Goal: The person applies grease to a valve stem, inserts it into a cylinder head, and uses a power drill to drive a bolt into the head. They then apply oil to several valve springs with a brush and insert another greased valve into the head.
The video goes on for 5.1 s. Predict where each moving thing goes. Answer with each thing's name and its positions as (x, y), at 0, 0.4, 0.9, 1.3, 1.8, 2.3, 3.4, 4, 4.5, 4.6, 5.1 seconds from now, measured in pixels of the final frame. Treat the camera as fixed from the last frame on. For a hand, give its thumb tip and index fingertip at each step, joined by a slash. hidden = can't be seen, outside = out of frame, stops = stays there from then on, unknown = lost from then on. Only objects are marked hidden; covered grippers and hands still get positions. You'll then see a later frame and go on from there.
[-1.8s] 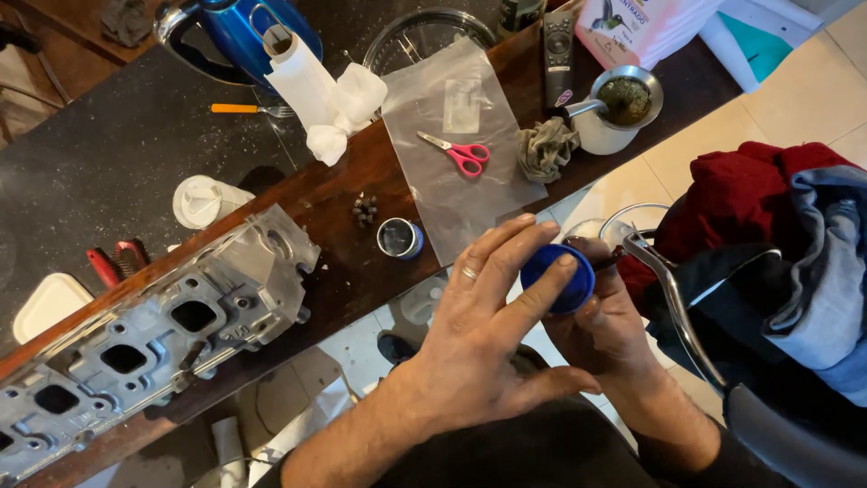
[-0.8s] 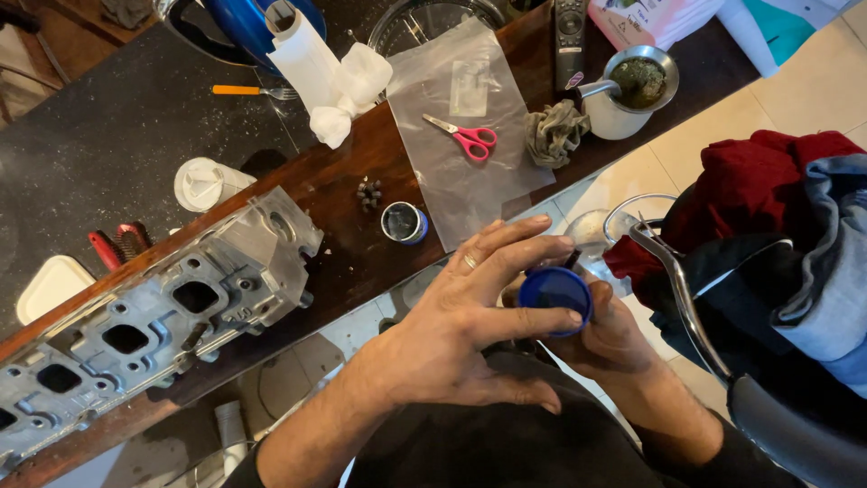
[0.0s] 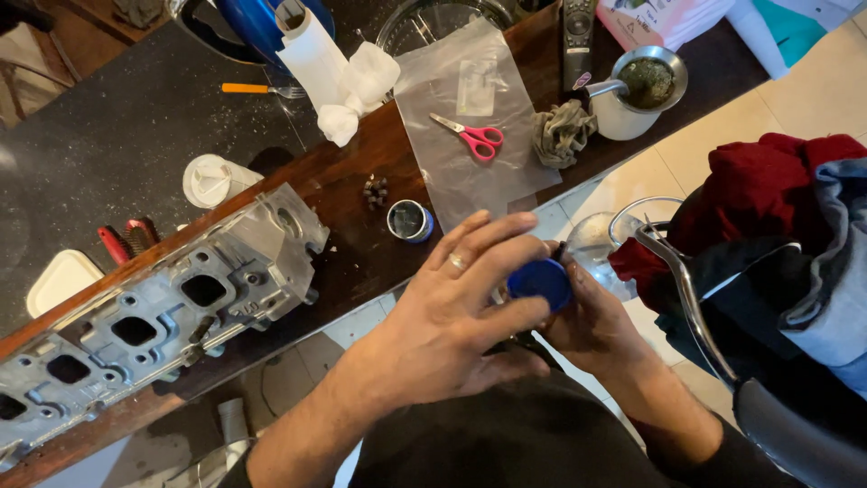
blue round plastic lid: (539, 286) (524, 300) (431, 170) (427, 192) stops
dark metal engine valve: (559, 253) (545, 271) (533, 291) (551, 283) (510, 298) (378, 360) (194, 469) (201, 450) (221, 435) (219, 437) (234, 423)
left hand: (539, 367)/(538, 312) (524, 327)/(541, 267) (438, 197)/(431, 111) (456, 199)/(420, 114) (454, 362)/(378, 294) outside/(258, 439) outside outside outside outside outside
right hand: (576, 273)/(543, 252) (554, 288)/(520, 275) (539, 269)/(515, 255) (558, 269)/(535, 261) (535, 284)/(505, 274) (381, 372)/(372, 363) outside/(189, 456) (195, 473)/(198, 447) (206, 452)/(221, 438) (205, 454)/(221, 443) (218, 439)/(244, 436)

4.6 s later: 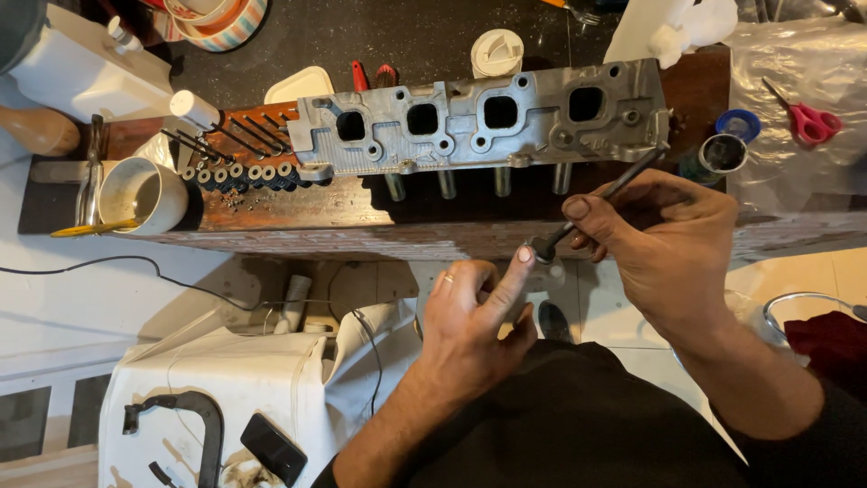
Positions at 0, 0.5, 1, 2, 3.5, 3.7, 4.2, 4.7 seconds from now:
dark metal engine valve: (599, 201) (601, 201) (594, 211) (593, 211) (558, 229) (516, 256) (486, 259) (123, 199)
left hand: (525, 309)/(530, 250) (517, 314)/(541, 271) (533, 344)/(533, 263) (530, 337)/(536, 274) (472, 342)/(411, 312) (478, 339)/(430, 337) (421, 383)/(396, 361) (326, 361)/(290, 341)
right hand: (577, 211)/(590, 209) (576, 209)/(597, 218) (571, 219)/(586, 226) (571, 220)/(589, 223) (541, 244)/(551, 229) (499, 277)/(509, 258) (475, 280)/(478, 264) (123, 216)/(120, 204)

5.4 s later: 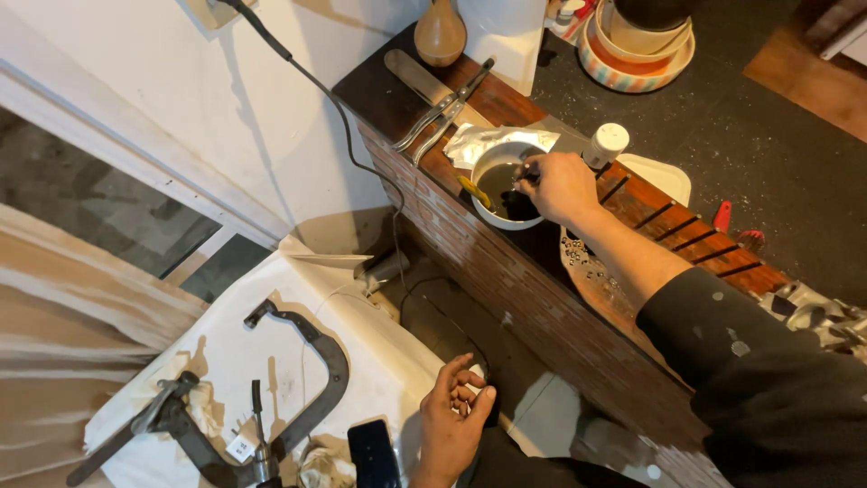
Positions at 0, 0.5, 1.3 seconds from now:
dark metal engine valve: (522, 176) (540, 180) (554, 168)
left hand: (489, 395)/(473, 358) (484, 374)/(469, 338) (499, 376)/(486, 342)
right hand: (526, 187)/(526, 180) (553, 184)/(555, 183) (561, 200)/(548, 175)

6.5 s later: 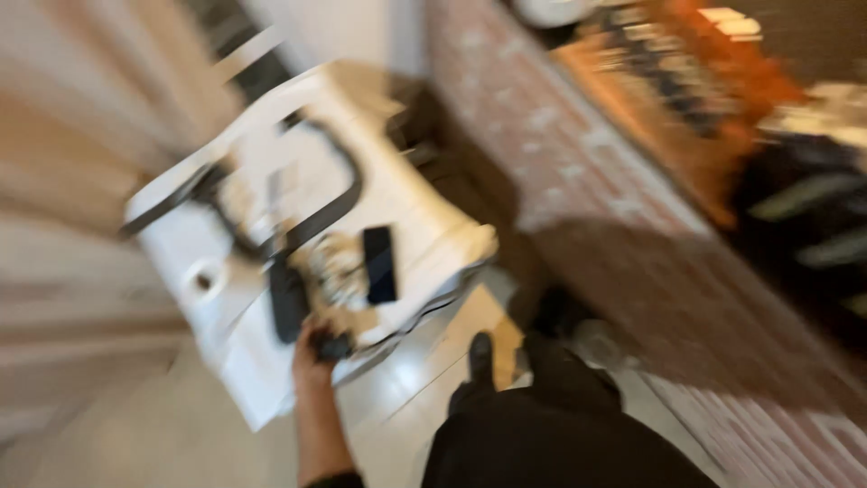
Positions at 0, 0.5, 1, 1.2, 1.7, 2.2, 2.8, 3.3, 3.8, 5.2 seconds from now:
corded power drill: (290, 301) (371, 331) (495, 376) (528, 383) (552, 380) (580, 388) (616, 382) (599, 389) (619, 398) (611, 396)

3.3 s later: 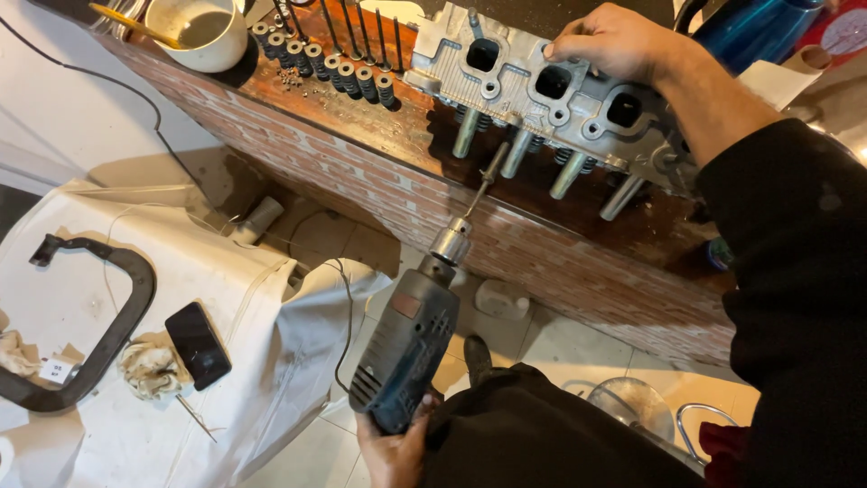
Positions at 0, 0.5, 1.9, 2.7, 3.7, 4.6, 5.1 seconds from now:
corded power drill: (405, 346) (424, 344) stops
left hand: (428, 411)/(391, 384) (447, 400)/(404, 381) (452, 401)/(405, 376) (450, 400)/(413, 384) stops

